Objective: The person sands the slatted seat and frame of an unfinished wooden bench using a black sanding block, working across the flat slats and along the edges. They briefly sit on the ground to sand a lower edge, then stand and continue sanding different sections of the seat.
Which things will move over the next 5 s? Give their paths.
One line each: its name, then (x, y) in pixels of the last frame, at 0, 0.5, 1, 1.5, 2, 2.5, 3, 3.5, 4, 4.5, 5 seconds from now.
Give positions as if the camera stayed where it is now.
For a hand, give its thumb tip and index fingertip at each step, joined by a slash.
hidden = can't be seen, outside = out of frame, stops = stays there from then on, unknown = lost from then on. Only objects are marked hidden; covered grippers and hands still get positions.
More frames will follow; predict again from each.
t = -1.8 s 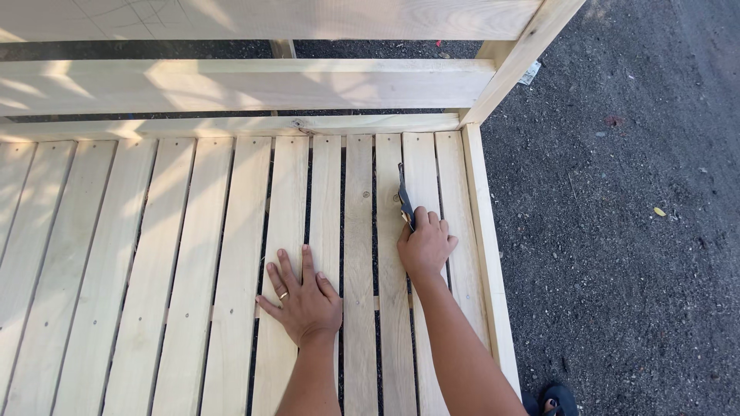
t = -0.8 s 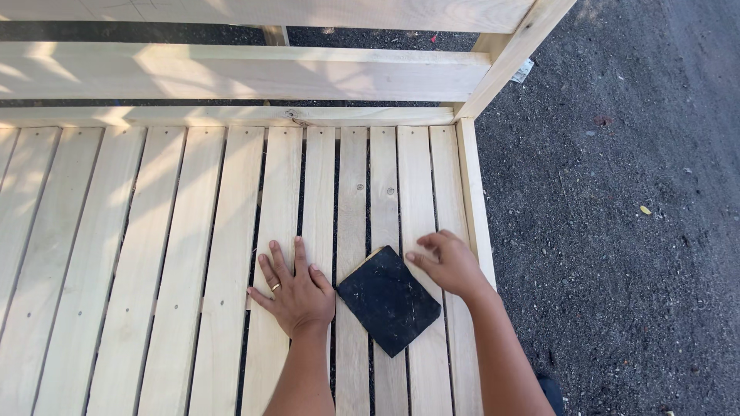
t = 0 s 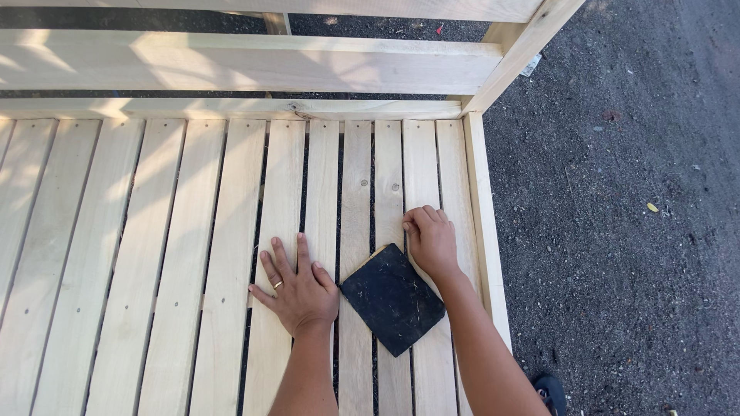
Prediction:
black folded sandpaper: (392, 298) (392, 298) (392, 298) (392, 298) (398, 252) (397, 256) (383, 336) (237, 402) (274, 384) (271, 184) (280, 414)
left hand: (316, 265)/(299, 235) (315, 266)/(299, 235) (316, 265)/(299, 235) (315, 265)/(298, 234) (315, 266)/(299, 235) (313, 251)/(295, 221) (318, 364)/(314, 338) outside/(230, 393) (308, 400)/(294, 356) (315, 197)/(299, 159) (324, 400)/(309, 364)
right hand: (410, 218)/(411, 218) (417, 219)/(411, 207) (407, 213)/(409, 208) (508, 197)/(511, 202) (372, 264)/(388, 222) (361, 273)/(386, 226) (376, 374)/(380, 349) (301, 400)/(291, 382) (366, 315)/(370, 287) (372, 290)/(393, 257) (381, 288)/(389, 252)

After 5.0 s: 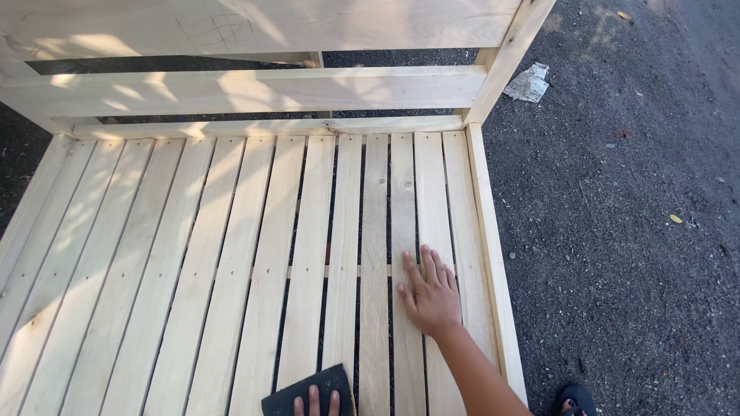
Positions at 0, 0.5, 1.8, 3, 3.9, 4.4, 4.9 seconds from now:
black folded sandpaper: (309, 400) (325, 191) (338, 352) (348, 242) (345, 258) (334, 323) (326, 258)
left hand: (349, 389)/(335, 355) (358, 194)/(346, 170) (362, 387)/(347, 332) (368, 248)/(343, 221) (368, 266)/(345, 236) (358, 331)/(345, 297) (351, 238)/(336, 210)
right hand: (400, 282)/(407, 250) (408, 290)/(412, 259) (409, 284)/(417, 254) (409, 288)/(417, 256) (388, 306)/(390, 270) (392, 295)/(405, 258) (394, 296)/(403, 259)

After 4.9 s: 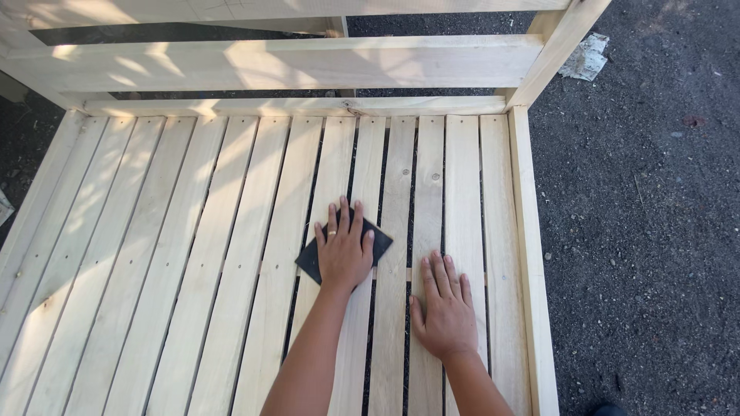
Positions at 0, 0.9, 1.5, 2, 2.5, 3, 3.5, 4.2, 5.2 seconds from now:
black folded sandpaper: (343, 250) (322, 318) (332, 219) (338, 319) (335, 239) (332, 348) (344, 227) (333, 232) (342, 218)
left hand: (371, 231)/(356, 198) (345, 317)/(326, 280) (354, 216)/(338, 185) (360, 317)/(345, 280) (359, 238)/(355, 207) (356, 348)/(356, 312) (365, 225)/(360, 194) (357, 227)/(350, 197) (363, 212)/(361, 181)

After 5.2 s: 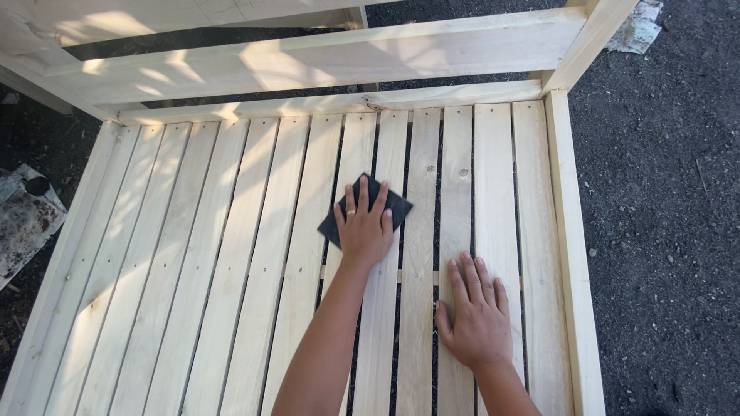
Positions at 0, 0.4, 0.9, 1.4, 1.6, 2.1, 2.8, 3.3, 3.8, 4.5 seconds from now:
black folded sandpaper: (365, 216) (371, 232) (378, 347) (412, 198) (386, 353) (404, 236) (413, 336) (431, 399) (426, 227) (372, 400)
left hand: (388, 210)/(385, 177) (395, 236)/(394, 200) (405, 355)/(410, 316) (436, 204)/(442, 170) (412, 375)/(420, 334) (430, 239)/(434, 204) (441, 339)/(437, 297) (279, 349)/(256, 323) (285, 352)/(247, 332) (278, 344)/(251, 321)
right hand: (441, 303)/(454, 259) (444, 303)/(457, 260) (470, 308)/(471, 261) (470, 311)/(470, 263) (473, 299)/(475, 261) (485, 315)/(488, 265) (475, 294)/(487, 248) (401, 395)/(420, 349) (390, 236)/(411, 193) outside/(333, 392)

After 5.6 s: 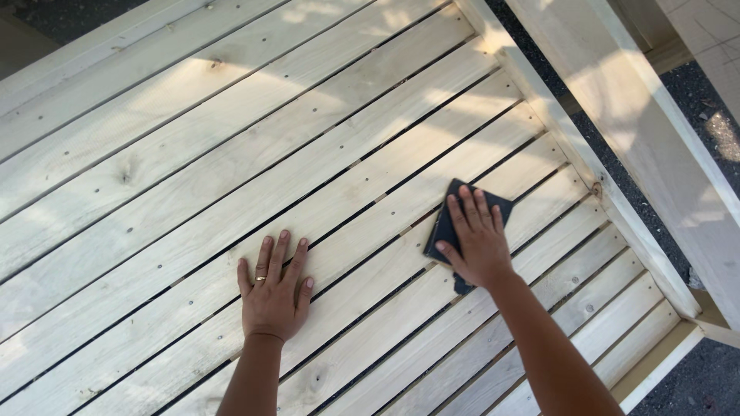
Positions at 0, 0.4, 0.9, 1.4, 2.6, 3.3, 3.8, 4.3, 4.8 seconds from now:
black folded sandpaper: (468, 229) (495, 200) (462, 220) (397, 186) (450, 130) (363, 168) (265, 311) (482, 201) (262, 320)
left hand: (308, 277)/(304, 241) (307, 276)/(304, 239) (299, 275)/(295, 239) (303, 265)/(301, 230) (211, 378)/(165, 393) (206, 383)/(159, 398) (207, 376)/(163, 386) (209, 359)/(162, 367) (230, 406)/(205, 387)
right hand: (438, 242)/(453, 195) (467, 240)/(499, 188) (515, 199)/(493, 197) (365, 212)/(364, 170) (413, 156)/(416, 110) (355, 206)/(336, 166) (273, 351)/(241, 323) (449, 233)/(446, 189) (278, 363)/(243, 339)

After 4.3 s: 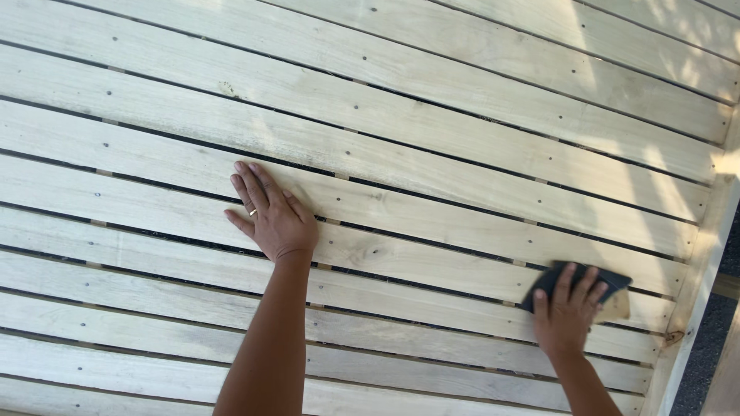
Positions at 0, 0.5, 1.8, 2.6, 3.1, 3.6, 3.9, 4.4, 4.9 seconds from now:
black folded sandpaper: (575, 291) (344, 206) (460, 264) (562, 275) (631, 276) (634, 267) (672, 249) (693, 240) (624, 276)
left hand: (285, 193)/(251, 163) (279, 241)/(275, 209) (450, 188)/(446, 155) (440, 194)/(436, 162) (440, 197)/(437, 165) stops
right hand: (521, 287)/(553, 256) (324, 245)/(320, 205) (435, 286)/(450, 255) (584, 276)/(600, 266) (597, 256)/(632, 238) (540, 262)/(612, 246) (612, 266)/(688, 261) (654, 263)/(694, 248) (708, 290)/(726, 268)

